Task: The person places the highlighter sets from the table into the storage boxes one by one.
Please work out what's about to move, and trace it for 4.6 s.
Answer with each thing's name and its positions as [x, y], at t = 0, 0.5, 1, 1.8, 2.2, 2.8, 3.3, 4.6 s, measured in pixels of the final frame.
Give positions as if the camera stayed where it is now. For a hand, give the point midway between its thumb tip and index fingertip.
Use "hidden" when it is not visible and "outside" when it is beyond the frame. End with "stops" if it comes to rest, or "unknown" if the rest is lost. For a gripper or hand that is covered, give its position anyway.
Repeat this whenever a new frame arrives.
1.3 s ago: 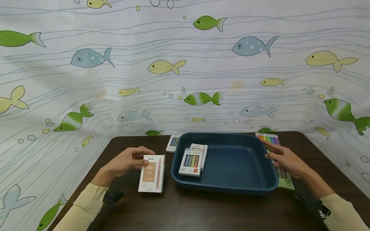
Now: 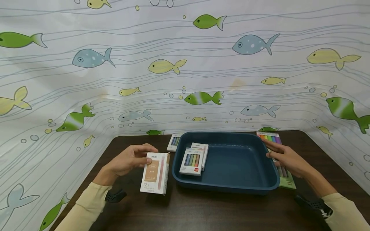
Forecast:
white and tan highlighter box: [155, 173] [158, 170] [168, 166] [186, 159] [195, 159] [207, 160] [218, 165] [220, 167]
left hand: [150, 159] [153, 155] [165, 150] [182, 143] [191, 143] [204, 145] [212, 144] [194, 132]

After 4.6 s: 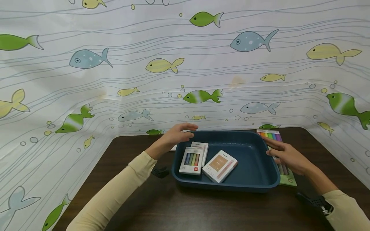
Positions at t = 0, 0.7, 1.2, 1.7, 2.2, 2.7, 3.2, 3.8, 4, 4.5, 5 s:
white box of multicolored highlighters: [174, 148] [174, 148] [174, 148] [174, 148] [174, 148] [174, 148] [174, 141] [174, 140] [175, 140] [174, 139] [171, 140]
left hand: [193, 131] [180, 128] [175, 131] [178, 138] [178, 137] [178, 139] [177, 141] [176, 140] [176, 140] [174, 138] [168, 133]

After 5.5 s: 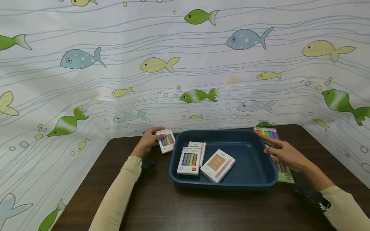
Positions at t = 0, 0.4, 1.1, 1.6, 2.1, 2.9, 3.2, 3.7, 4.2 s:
white box of multicolored highlighters: [166, 141] [165, 138] [162, 132] [169, 132] [177, 133] [188, 139] [192, 142] [200, 147] [202, 149]
left hand: [162, 132] [159, 129] [156, 123] [163, 123] [171, 123] [185, 128] [190, 131] [196, 135] [199, 139]

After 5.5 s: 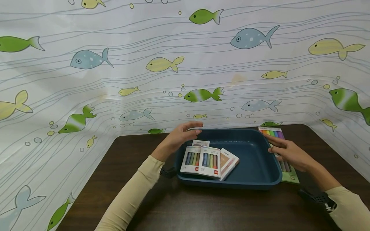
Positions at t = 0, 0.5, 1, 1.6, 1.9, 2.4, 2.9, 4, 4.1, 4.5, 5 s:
left hand: [199, 128] [183, 122] [180, 129] [183, 132] [182, 132] [182, 133] [178, 134] [172, 135] stops
right hand: [266, 141] [266, 141] [266, 141] [265, 141] [265, 141] [266, 140] [284, 132] [283, 129] [281, 129] [277, 131] [275, 136]

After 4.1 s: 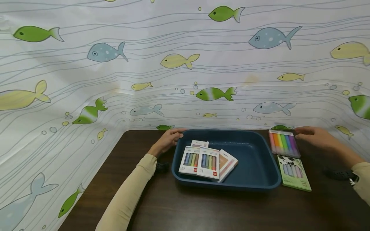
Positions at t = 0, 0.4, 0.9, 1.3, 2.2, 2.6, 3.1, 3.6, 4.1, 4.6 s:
clear pack of rainbow highlighters: [284, 143] [284, 143] [285, 144] [284, 143] [285, 144] [284, 144] [282, 141] [282, 133] [282, 133] [279, 131]
right hand: [295, 133] [289, 135] [287, 140] [287, 140] [289, 138] [290, 134] [290, 132] [291, 125] [292, 125] [289, 123]

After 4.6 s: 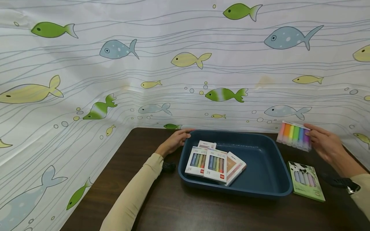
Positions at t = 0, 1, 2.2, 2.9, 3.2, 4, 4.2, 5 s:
clear pack of rainbow highlighters: [294, 136] [286, 136] [273, 142] [266, 145] [263, 149] [259, 170] stops
right hand: [303, 128] [295, 127] [281, 130] [273, 134] [271, 137] [271, 141] [274, 140] [288, 151]

